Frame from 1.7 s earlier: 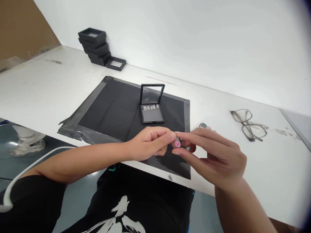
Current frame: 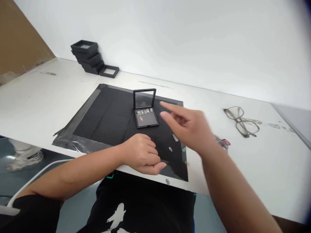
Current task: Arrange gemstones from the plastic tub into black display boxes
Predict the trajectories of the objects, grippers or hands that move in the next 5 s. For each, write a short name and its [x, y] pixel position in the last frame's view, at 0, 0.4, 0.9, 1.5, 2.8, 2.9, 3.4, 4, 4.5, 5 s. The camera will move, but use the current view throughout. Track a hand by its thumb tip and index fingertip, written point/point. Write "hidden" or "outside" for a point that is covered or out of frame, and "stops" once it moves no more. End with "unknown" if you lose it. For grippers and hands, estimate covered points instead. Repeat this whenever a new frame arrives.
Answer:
pale pink gemstone: hidden hidden hidden hidden outside outside [179, 133] [150, 150] [151, 149] [153, 139]
left hand: [163, 163]/[147, 162] [176, 145]/[175, 147] [219, 132]/[220, 133] [211, 133]/[208, 132] outside outside/[308, 187] [190, 138]/[167, 132] [151, 156]/[149, 155] [154, 153]/[150, 154] [154, 137]/[151, 142]
right hand: [165, 115]/[162, 105] [261, 111]/[262, 110] [265, 116]/[250, 118] [259, 116]/[244, 123] [236, 122]/[230, 120] [227, 124]/[229, 113] unknown

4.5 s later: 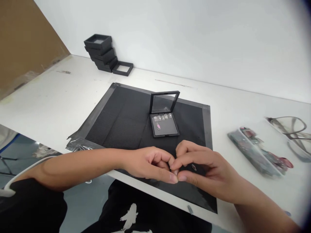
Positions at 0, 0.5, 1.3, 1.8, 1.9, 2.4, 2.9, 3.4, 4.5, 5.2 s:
pale pink gemstone: [175, 173] [178, 162] [178, 160] [178, 158] [176, 163] [172, 156] hidden hidden [162, 126] [164, 125]
left hand: [180, 184]/[172, 179] [183, 164]/[174, 163] [176, 156]/[178, 156] [177, 169]/[186, 155] [177, 176]/[185, 162] [176, 168]/[173, 153] [174, 170]/[174, 164] [155, 147]/[164, 141] [162, 136]/[160, 124] [159, 136]/[160, 124]
right hand: [178, 177]/[171, 171] [178, 164]/[181, 163] [167, 164]/[169, 161] [178, 163]/[175, 167] [176, 166]/[172, 165] [178, 162]/[170, 150] [177, 172]/[170, 164] [171, 130]/[165, 125] [167, 128]/[161, 127] [177, 128]/[170, 122]

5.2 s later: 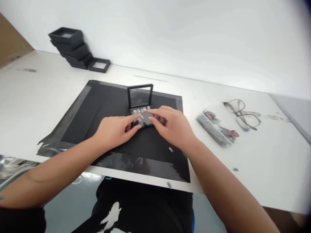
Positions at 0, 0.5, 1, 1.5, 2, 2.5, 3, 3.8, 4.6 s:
gray gemstone with white heart: hidden hidden hidden hidden [207, 128] [250, 134] [213, 151] [194, 153] [165, 125]
clear plastic tub of gemstones: [217, 128] [220, 127] [193, 140] [192, 140] [193, 138] [192, 138] [199, 141] [191, 135] [214, 121]
left hand: [139, 127]/[140, 116] [144, 129]/[150, 127] [190, 146]/[186, 136] [186, 154]/[178, 145] [184, 157]/[182, 143] [186, 156]/[182, 142] [207, 162]/[215, 142] [200, 167]/[202, 145] [164, 127]/[176, 128]
right hand: [152, 117]/[146, 113] [222, 139]/[221, 138] [202, 161]/[196, 157] [194, 133]/[189, 134] [205, 128]/[203, 131] [253, 127]/[239, 137] [218, 146]/[216, 156] [186, 143]/[184, 133] unknown

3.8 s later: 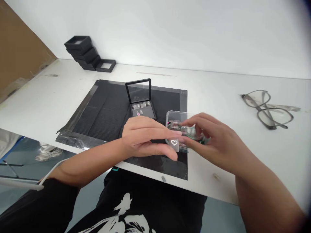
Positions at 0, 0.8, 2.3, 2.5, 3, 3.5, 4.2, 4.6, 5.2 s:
bright pink gemstone: [138, 114] hidden hidden hidden hidden [131, 119] [125, 109] hidden hidden
gray gemstone with white heart: [174, 144] [130, 115] hidden hidden [144, 114] [144, 113] [139, 111] stops
clear plastic tub of gemstones: [187, 129] [225, 116] stops
left hand: [179, 158]/[183, 135] [130, 113]/[152, 117] [131, 113]/[129, 118] [134, 118]/[131, 120] [135, 125]/[135, 119] [131, 123]/[132, 119] [124, 110]/[123, 114] [132, 118]/[128, 118] [137, 120]/[133, 109]

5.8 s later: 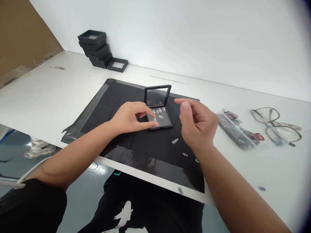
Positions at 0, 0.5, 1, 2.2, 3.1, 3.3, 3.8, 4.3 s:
clear plastic tub of gemstones: [238, 129] [238, 129] [238, 129] [238, 129] [238, 129] [238, 129] [238, 130] [239, 147]
left hand: [158, 126]/[154, 119] [153, 126]/[149, 120] [149, 126]/[151, 124] [153, 129]/[152, 117] [175, 134]/[175, 128] [222, 138]/[216, 128] [235, 134]/[224, 128] [230, 165]/[226, 155]
right hand: [182, 103]/[172, 104] [173, 108]/[177, 93] [169, 110]/[170, 101] [160, 114]/[164, 127] outside/[298, 104] [288, 112]/[282, 115] [258, 122]/[249, 123] [232, 140]/[226, 141]

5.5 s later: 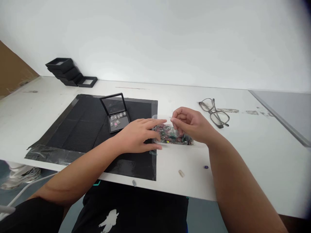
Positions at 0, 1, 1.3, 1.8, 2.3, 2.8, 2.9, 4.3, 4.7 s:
shiny translucent gemstone: [172, 120] [178, 128] [165, 137] [139, 134] [100, 121] hidden hidden [109, 136] [110, 137]
clear plastic tub of gemstones: [173, 133] [159, 126] stops
left hand: [162, 149]/[158, 141] [169, 141]/[168, 115] [170, 148]/[167, 133] [148, 146]/[147, 125] [108, 129]/[100, 115] [111, 135]/[113, 126] [112, 135]/[113, 128] [110, 132]/[107, 136] [111, 130]/[112, 141]
right hand: [170, 120]/[173, 121] [179, 126]/[176, 135] [165, 136]/[165, 144] [160, 138]/[155, 137] [190, 111]/[188, 109] [112, 131]/[108, 126] [111, 131]/[109, 128] [114, 142]/[103, 128] [114, 140]/[104, 128]

